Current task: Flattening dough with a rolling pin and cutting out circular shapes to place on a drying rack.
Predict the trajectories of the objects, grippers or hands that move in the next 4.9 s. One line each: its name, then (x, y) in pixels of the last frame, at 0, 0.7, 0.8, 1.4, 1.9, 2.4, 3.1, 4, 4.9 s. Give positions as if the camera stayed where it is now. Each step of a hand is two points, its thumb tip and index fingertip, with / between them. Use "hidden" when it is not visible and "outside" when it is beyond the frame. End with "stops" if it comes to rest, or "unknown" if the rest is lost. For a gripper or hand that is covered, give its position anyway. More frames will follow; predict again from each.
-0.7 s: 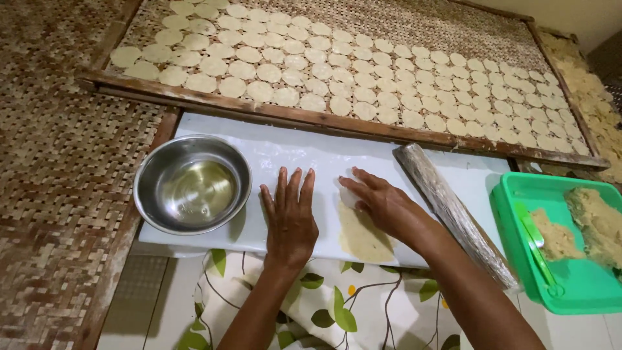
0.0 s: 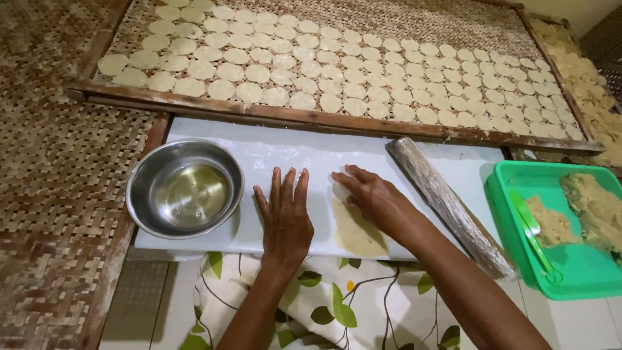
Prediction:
small translucent plastic cup cutter: (343, 191) (349, 190) (367, 170) (377, 196) (372, 197) (371, 197) (371, 198) (373, 199) (350, 213)
right hand: (351, 200)/(334, 175) (358, 196)/(344, 172) (374, 184)/(364, 157) (380, 208)/(369, 181) (378, 208)/(364, 181) (378, 210)/(363, 182) (380, 210)/(361, 183) (381, 206)/(364, 183) (356, 227)/(340, 197)

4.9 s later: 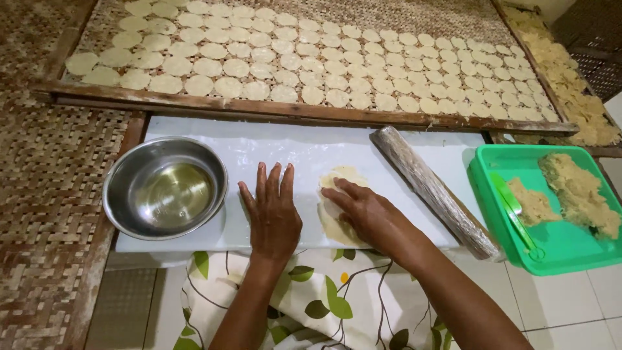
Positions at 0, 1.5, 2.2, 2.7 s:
small translucent plastic cup cutter: (335, 205) (397, 187) (365, 210) (364, 208)
right hand: (342, 218)/(325, 190) (399, 196)/(390, 163) (372, 226)/(352, 193) (372, 224)/(355, 191)

